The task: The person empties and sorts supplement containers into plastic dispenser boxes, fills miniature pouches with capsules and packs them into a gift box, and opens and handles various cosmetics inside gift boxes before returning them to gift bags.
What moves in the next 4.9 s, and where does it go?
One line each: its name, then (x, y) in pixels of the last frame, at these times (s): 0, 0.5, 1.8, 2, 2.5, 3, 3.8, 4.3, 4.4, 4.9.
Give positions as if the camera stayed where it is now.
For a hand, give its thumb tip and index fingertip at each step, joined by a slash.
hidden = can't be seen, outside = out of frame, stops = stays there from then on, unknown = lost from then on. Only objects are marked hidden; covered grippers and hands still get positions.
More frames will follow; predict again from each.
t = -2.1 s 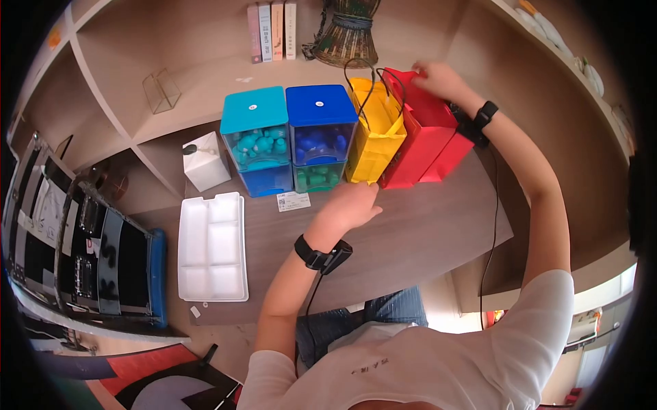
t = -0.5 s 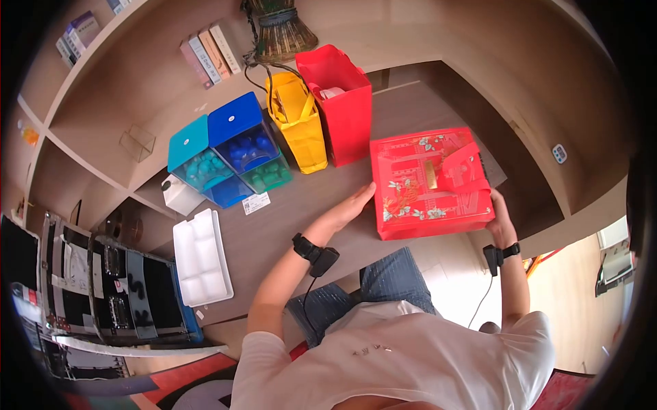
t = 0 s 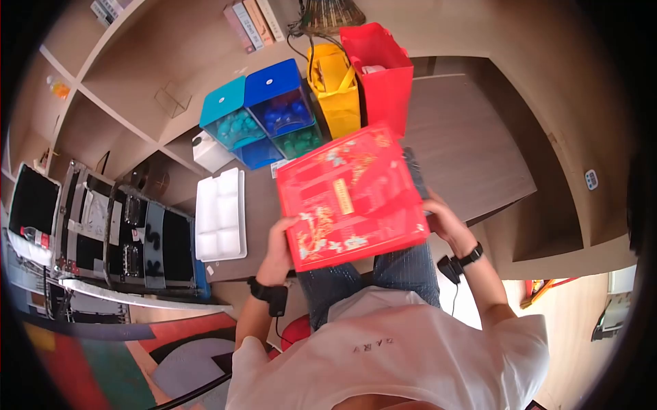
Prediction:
red floral gift bag: (351, 197) (254, 234) (318, 233) (324, 235) (234, 225) (205, 219) (206, 213) stops
black marble gift box: (415, 174) (353, 175) hidden hidden (322, 197) (322, 197) (324, 196) (328, 208) (328, 209) (333, 220)
black marble gift box: hidden hidden hidden hidden (359, 176) (392, 173) (381, 180) (382, 191) (383, 192) (388, 204)
left hand: (296, 217)/(309, 212) (210, 275)/(217, 257) (263, 261)/(261, 238) (267, 264)/(253, 233) (188, 269)/(193, 252) (166, 246)/(174, 238) (310, 186)/(298, 171) (304, 202)/(294, 188) (303, 213)/(292, 201) (315, 242)/(302, 228)
right hand: (420, 201)/(412, 186) (373, 172)/(363, 173) (343, 230)/(329, 222) (347, 225)/(333, 216) (380, 156)/(375, 156) (411, 153)/(402, 163) (403, 180)/(405, 160) (405, 189)/(405, 171) (409, 194)/(409, 176) (409, 209)/(414, 191)

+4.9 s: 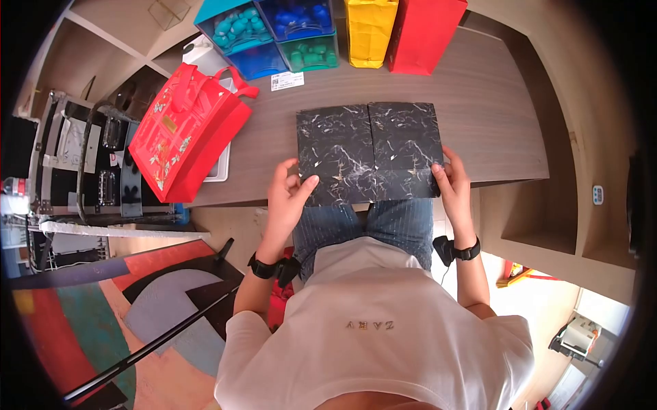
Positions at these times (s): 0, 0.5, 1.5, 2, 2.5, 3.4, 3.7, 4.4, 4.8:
black marble gift box: (336, 155) (333, 135) (335, 110) (329, 119) (330, 129) (326, 132) (327, 130) stops
black marble gift box: (407, 151) (406, 129) (390, 99) stops
navy lipstick carton: hidden (339, 146) (339, 146) (339, 146) (337, 147) (339, 157) (344, 137) (337, 166) (337, 160)
left hand: (313, 179)/(299, 160) (258, 94)/(264, 69) (345, 27)/(347, 7) (337, 84)/(337, 53) (334, 87)/(350, 65) (343, 97)/(350, 65) (340, 98)/(352, 68) (340, 97)/(344, 65) (341, 93)/(342, 63)
right hand: (434, 164)/(441, 145) (501, 105)/(470, 74) (437, 52)/(427, 26) (386, 112)/(364, 83) (369, 145)/(356, 134) (357, 144)/(348, 137) (353, 138)/(354, 123) (361, 164)/(349, 154) (357, 149)/(346, 140)

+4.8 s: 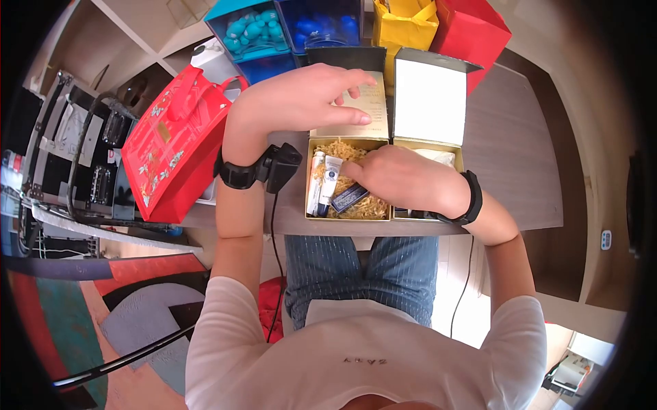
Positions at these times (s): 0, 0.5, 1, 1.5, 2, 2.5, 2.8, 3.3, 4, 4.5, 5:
navy lipstick carton: (350, 196) (358, 146) (375, 94) (373, 92) (365, 93) (365, 86) (364, 87) (365, 86) (368, 87) (372, 80) (377, 84)
left hand: (366, 118)/(369, 83) (373, 100)/(383, 89) (367, 117)/(379, 104) (369, 117)/(376, 94) (363, 114)/(374, 91) (355, 115)/(377, 75) (354, 112)/(377, 75) (357, 112)/(378, 74) (365, 109)/(380, 75) (359, 105)/(374, 69) (360, 100)/(376, 68)
right hand: (374, 186)/(363, 174) (370, 154)/(366, 134) (400, 103)/(386, 74) (392, 106)/(387, 71) (392, 105)/(394, 79) (394, 99)/(394, 72) (393, 100)/(393, 74) (395, 101)/(394, 73) (394, 103)/(391, 75) (402, 89)/(401, 67) (394, 97)/(399, 70)

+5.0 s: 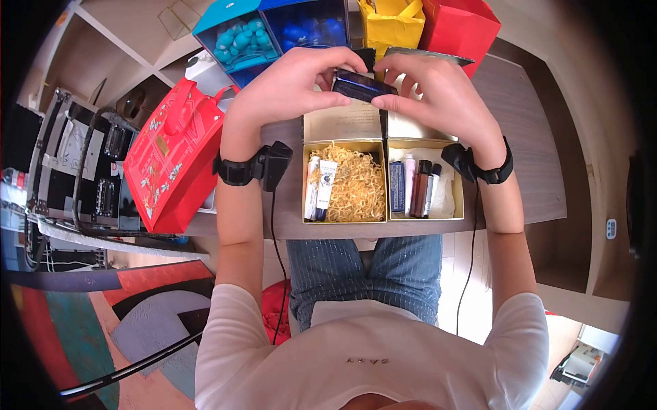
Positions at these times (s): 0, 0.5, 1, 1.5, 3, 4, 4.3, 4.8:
navy lipstick carton: (363, 87) (388, 79) (386, 85) (384, 85) (388, 72) stops
left hand: (348, 104)/(362, 71) (355, 79)/(357, 59) (355, 73)/(359, 71) (357, 78)/(358, 71) (356, 67)/(361, 58) (353, 63)/(358, 57) (362, 66)/(365, 57) (349, 55)/(359, 49)
right hand: (381, 99)/(385, 71) (385, 96)/(391, 69) (386, 99)/(389, 74) (388, 97)/(398, 80) (389, 84)/(395, 64) stops

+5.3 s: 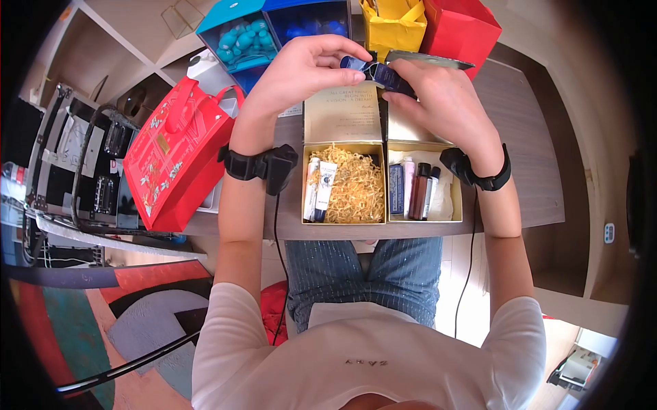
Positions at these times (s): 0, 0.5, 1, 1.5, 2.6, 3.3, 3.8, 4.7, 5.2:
navy lipstick carton: (384, 76) (384, 84) (396, 63) (406, 61) (407, 59) (403, 52) (401, 61) (354, 128) (341, 174)
gold lipstick tube: hidden hidden hidden hidden hidden (375, 76) (377, 89) (342, 40) (357, 66)
gold lipstick cap: hidden hidden hidden hidden hidden hidden hidden (346, 25) (345, 57)
left hand: (360, 75)/(366, 61) (359, 60)/(355, 59) (363, 77)/(368, 65) (387, 90)/(390, 84) (377, 81)/(388, 69) (365, 78)/(373, 67) (376, 95)/(379, 75) (342, 56)/(345, 39) (348, 70)/(346, 49)
right hand: (392, 94)/(398, 72) (392, 99)/(395, 76) (392, 76)/(411, 53) (394, 70)/(411, 42) (395, 68)/(412, 38) (401, 53)/(420, 33) (393, 68)/(408, 39) (379, 131)/(377, 112) (372, 104)/(373, 88)

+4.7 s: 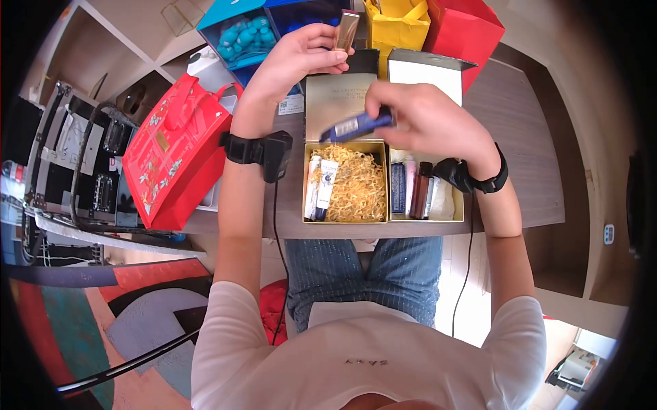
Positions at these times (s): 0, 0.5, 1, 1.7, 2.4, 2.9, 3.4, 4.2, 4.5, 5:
navy lipstick carton: (358, 126) (342, 172) stops
gold lipstick tube: (345, 37) (360, 64) (384, 79) (401, 56) (378, 56) (378, 72) (367, 129) (382, 131) (392, 143) (395, 105)
gold lipstick cap: (349, 23) (347, 54) (357, 73) (282, 42) (338, 50) (331, 58) (314, 99) (336, 92) (341, 101) (346, 72)
left hand: (345, 53)/(348, 37) (351, 68)/(348, 47) (377, 87)/(370, 62) (305, 49)/(304, 37) (376, 72)/(373, 41) (377, 85)/(375, 62) (345, 152)/(377, 124) (375, 163)/(364, 112) (370, 172)/(394, 141) (407, 118)/(374, 86)
right hand: (382, 129)/(380, 110) (375, 102)/(377, 86) (376, 90)/(382, 68) (390, 75)/(412, 69) (381, 76)/(385, 91) (367, 107)/(378, 75) (356, 159)/(367, 126) (369, 169)/(363, 140) (402, 179)/(355, 184) (390, 143)/(371, 144)

